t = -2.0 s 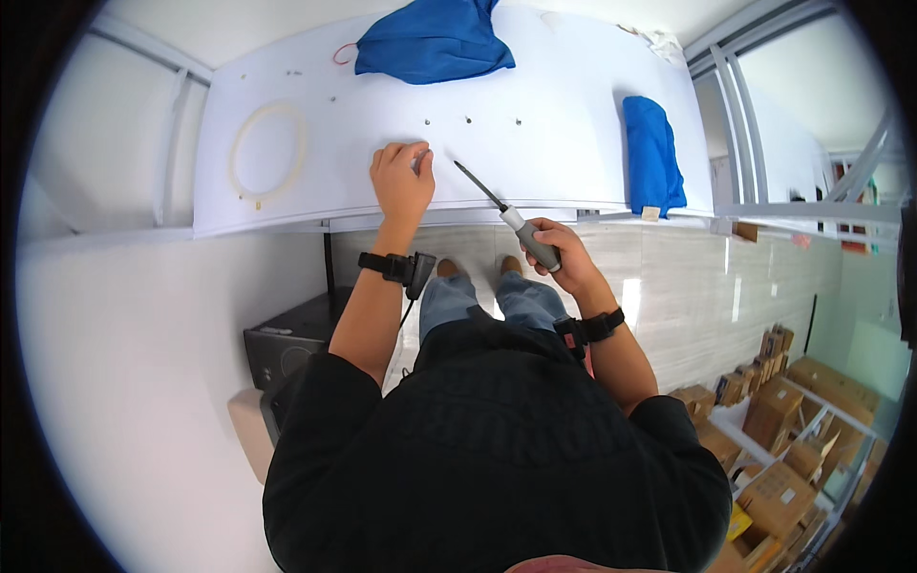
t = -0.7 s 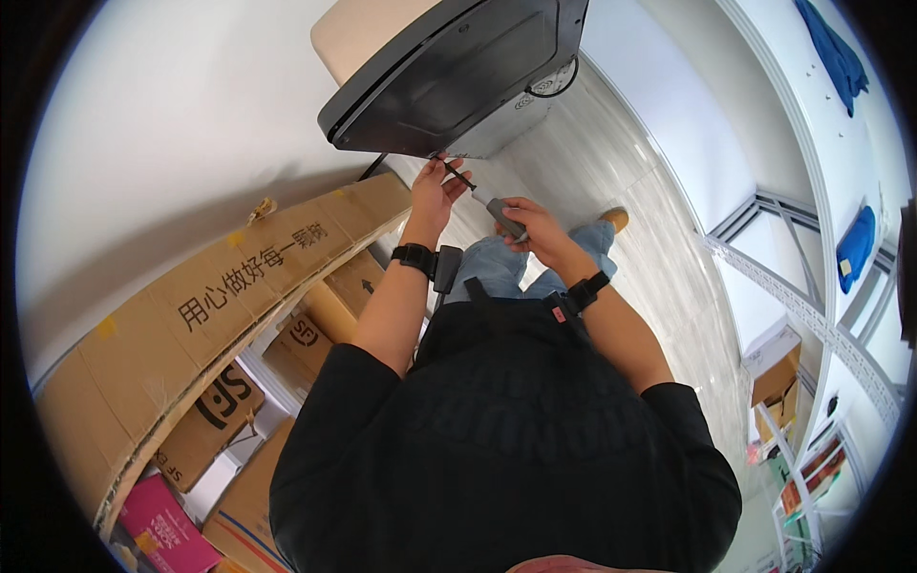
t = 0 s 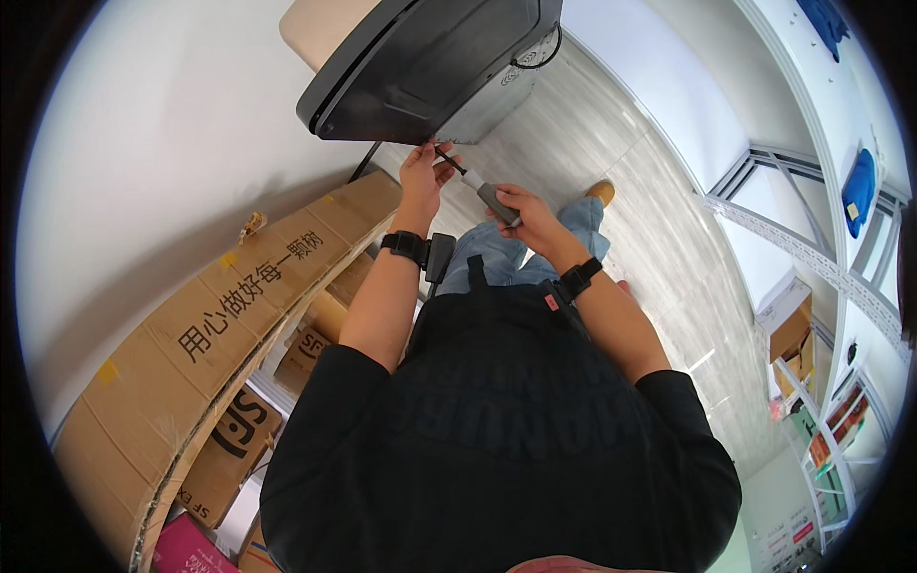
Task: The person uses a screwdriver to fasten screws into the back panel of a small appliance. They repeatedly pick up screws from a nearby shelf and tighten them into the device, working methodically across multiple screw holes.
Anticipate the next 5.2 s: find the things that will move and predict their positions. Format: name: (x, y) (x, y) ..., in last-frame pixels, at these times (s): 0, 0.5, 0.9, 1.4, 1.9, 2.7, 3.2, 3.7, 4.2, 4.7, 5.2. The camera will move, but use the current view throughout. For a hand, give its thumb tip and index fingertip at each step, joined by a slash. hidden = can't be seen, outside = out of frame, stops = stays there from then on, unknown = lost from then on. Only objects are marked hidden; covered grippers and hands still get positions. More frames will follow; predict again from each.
grey-handled screwdriver: (476, 182) (469, 183) (465, 187) (469, 183) (468, 184) (470, 183) (470, 183) (469, 183) (475, 186) (588, 183) (762, 165)
small metal screw: hidden hidden hidden hidden hidden hidden hidden hidden (423, 142) (543, 122) (766, 87)
left hand: (427, 144)/(435, 142) (434, 145)/(432, 146) (430, 150)/(431, 146) (433, 150)/(431, 149) (434, 148)/(437, 145) (435, 145)/(434, 142) (432, 143)/(433, 143) (434, 142)/(432, 143) (436, 146)/(435, 144) (532, 117)/(538, 117) (754, 78)/(755, 85)
right hand: (500, 192)/(489, 189) (479, 210)/(485, 187) (485, 199)/(476, 197) (476, 214)/(480, 189) (482, 204)/(480, 192) (483, 208)/(483, 189) (485, 197)/(479, 193) (474, 213)/(480, 191) (483, 214)/(487, 193) (596, 215)/(594, 194) (765, 196)/(756, 179)

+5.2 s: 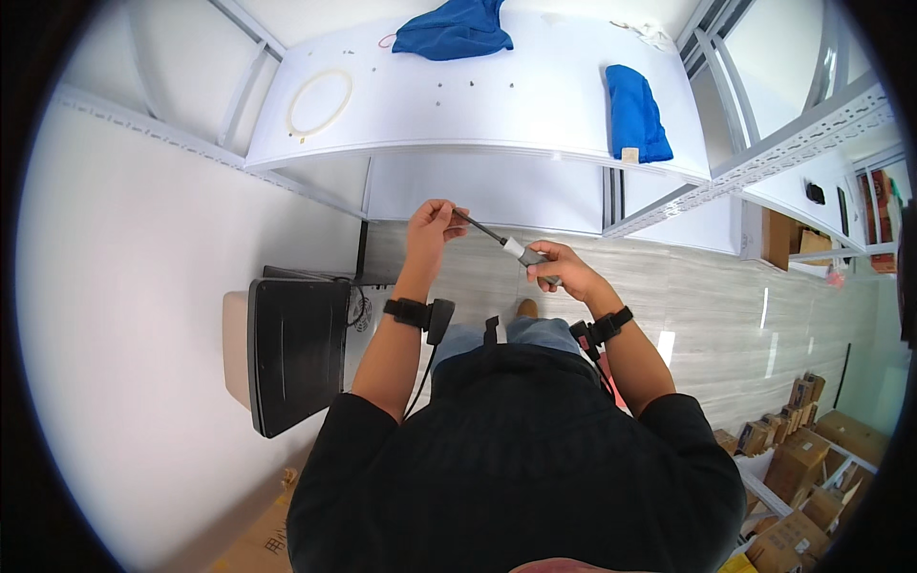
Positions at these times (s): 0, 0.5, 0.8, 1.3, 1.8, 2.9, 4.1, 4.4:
grey-handled screwdriver: (513, 248) (514, 193) (512, 180) (505, 173) (408, 252) (364, 300) stops
small metal screw: (447, 208) (437, 124) stops
left hand: (445, 205)/(453, 206) (436, 129)/(436, 128) (442, 130)/(441, 127) (425, 131)/(426, 125) (353, 258)/(360, 248) (327, 290)/(330, 280) stops
right hand: (531, 269)/(524, 259) (528, 214)/(526, 206) (523, 200)/(521, 192) (520, 191)/(515, 183) (430, 256)/(425, 254) (382, 297)/(378, 298) (379, 303)/(376, 293) (381, 306)/(378, 291)

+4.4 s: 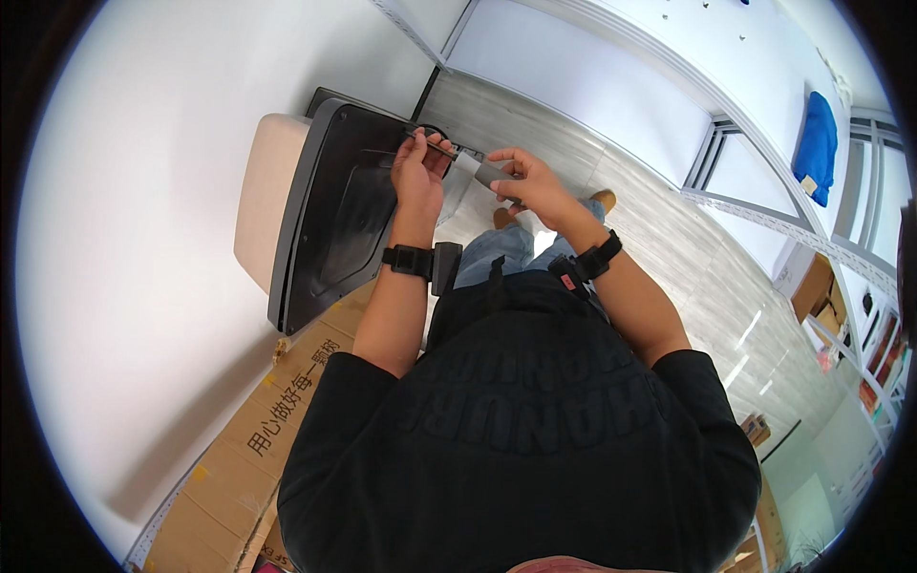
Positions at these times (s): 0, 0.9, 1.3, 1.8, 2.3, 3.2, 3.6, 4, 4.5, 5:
grey-handled screwdriver: (467, 163) (468, 164) (467, 166) (465, 165) (468, 162) (470, 159) (473, 160) (476, 160) (517, 163) (702, 147)
small metal screw: hidden hidden hidden hidden hidden hidden hidden (405, 129) (441, 123) (670, 67)
left hand: (420, 133)/(423, 129) (419, 131)/(419, 134) (414, 130)/(416, 131) (415, 131)/(415, 133) (419, 130)/(418, 130) (422, 131)/(420, 130) (422, 131)/(421, 130) (425, 132)/(421, 131) (440, 127)/(450, 118) (653, 60)/(658, 62)
right hand: (493, 183)/(489, 160) (487, 193)/(491, 162) (494, 180)/(483, 171) (487, 188)/(488, 162) (486, 185)/(487, 160) (499, 167)/(487, 163) (493, 187)/(489, 161) (497, 190)/(496, 159) (538, 196)/(534, 164) (710, 184)/(710, 163)

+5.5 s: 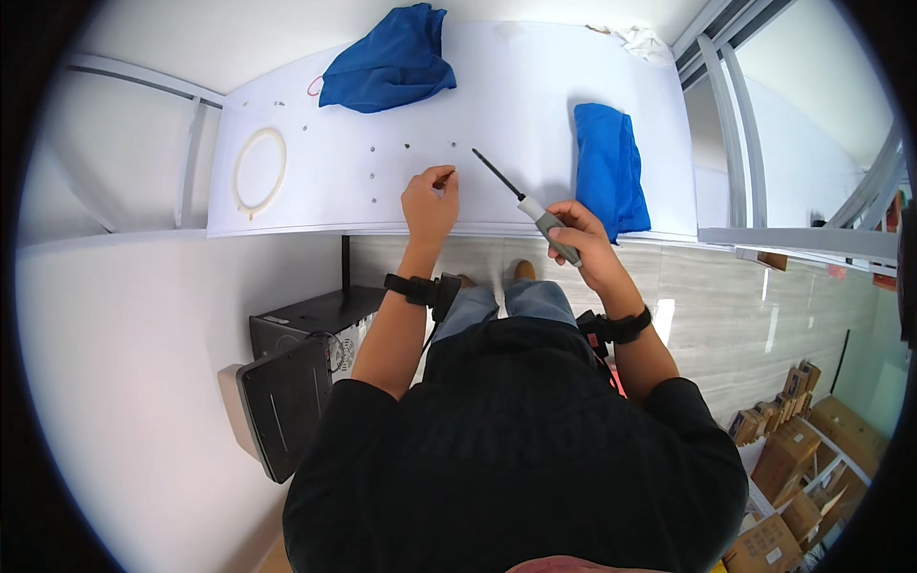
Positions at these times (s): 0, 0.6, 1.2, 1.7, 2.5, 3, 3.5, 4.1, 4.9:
grey-handled screwdriver: (532, 209) (514, 186) (300, 316) (279, 433) (262, 372) (263, 354) (272, 341) (252, 320) (229, 44)
black plastic back panel: (291, 401) (291, 401) (291, 401) (295, 407) (298, 409) (298, 410) (303, 411) (293, 395) (225, 215)
left hand: (453, 175)/(452, 171) (455, 175)/(450, 161) (300, 429)/(293, 429) (285, 462)/(278, 463) (294, 465)/(290, 466) (297, 464)/(293, 465) (305, 463)/(302, 468) (316, 440)/(302, 428) (253, 305)/(256, 299)
right hand: (553, 230)/(548, 215) (534, 205)/(527, 194) (316, 337)/(302, 318) (289, 438)/(268, 427) (270, 374)/(255, 364) (273, 361)/(262, 349) (282, 358)/(277, 346) (261, 339)/(262, 326) (220, 76)/(233, 62)

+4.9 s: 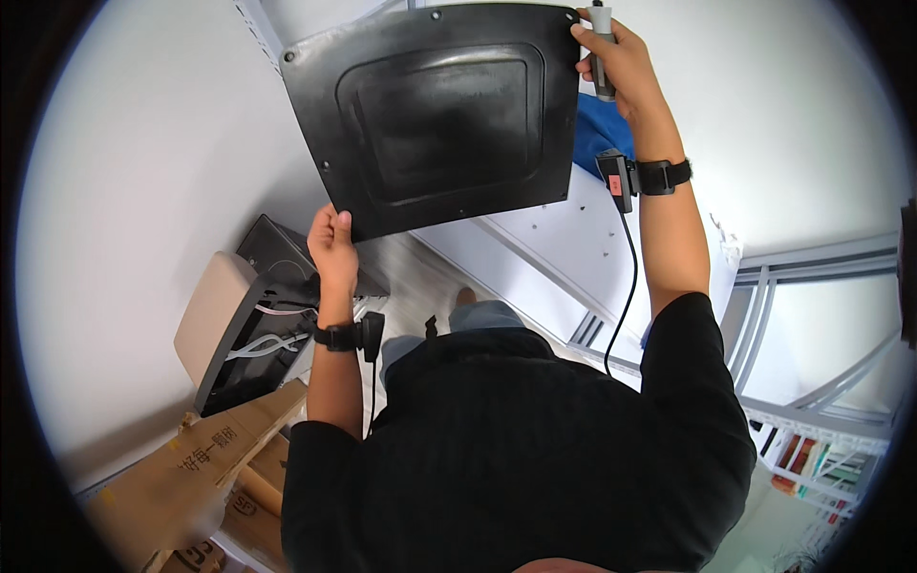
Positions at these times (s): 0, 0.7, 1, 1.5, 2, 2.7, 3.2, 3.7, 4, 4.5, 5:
grey-handled screwdriver: (602, 26) (548, 117) (549, 117) (557, 112) (447, 264) (406, 316) (392, 322) stops
black plastic back panel: (438, 119) (451, 89) (454, 89) (441, 92) (431, 132) hidden hidden hidden hidden hidden hidden
left hand: (345, 213)/(348, 209) (377, 139)/(384, 139) (380, 133)/(386, 138) (386, 150)/(372, 146) (394, 326)/(396, 318) (384, 303)/(392, 295) (361, 303)/(364, 292) (358, 301)/(359, 287) stops
right hand: (574, 34)/(574, 31) (543, 132)/(548, 121) (543, 133)/(551, 122) (552, 130)/(564, 116) (453, 296)/(453, 263) (419, 332)/(413, 314) (409, 337)/(405, 320) stops

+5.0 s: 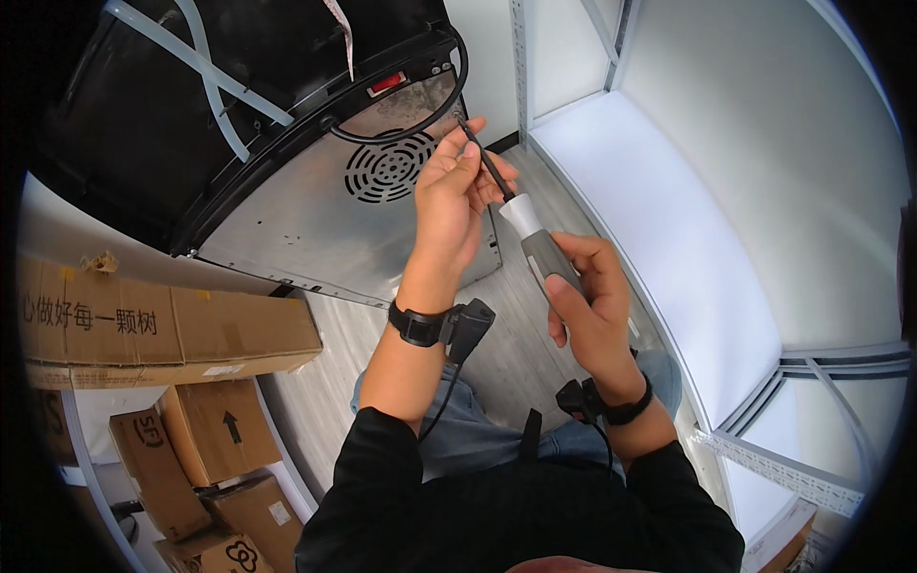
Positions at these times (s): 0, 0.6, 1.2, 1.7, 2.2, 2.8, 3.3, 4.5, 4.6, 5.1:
grey-handled screwdriver: (521, 216) (515, 210) (500, 225) (517, 225) (512, 228) (505, 226) (508, 232) (509, 219) stops
left hand: (468, 141)/(488, 124) (497, 154)/(506, 143) (490, 168)/(503, 157) (514, 203)/(517, 168) (515, 210)/(513, 173) (489, 195)/(477, 143) (458, 151)/(476, 132) (484, 147)/(480, 131) (485, 148)/(480, 130) (480, 141)/(479, 127)
right hand: (548, 282)/(555, 242) (544, 285)/(537, 243) (529, 286)/(516, 247) (537, 268)/(526, 237) (508, 279)/(524, 231) (526, 266)/(518, 235) (533, 270)/(522, 242) (505, 271)/(524, 225) (509, 269)/(526, 223) (507, 270)/(518, 224)

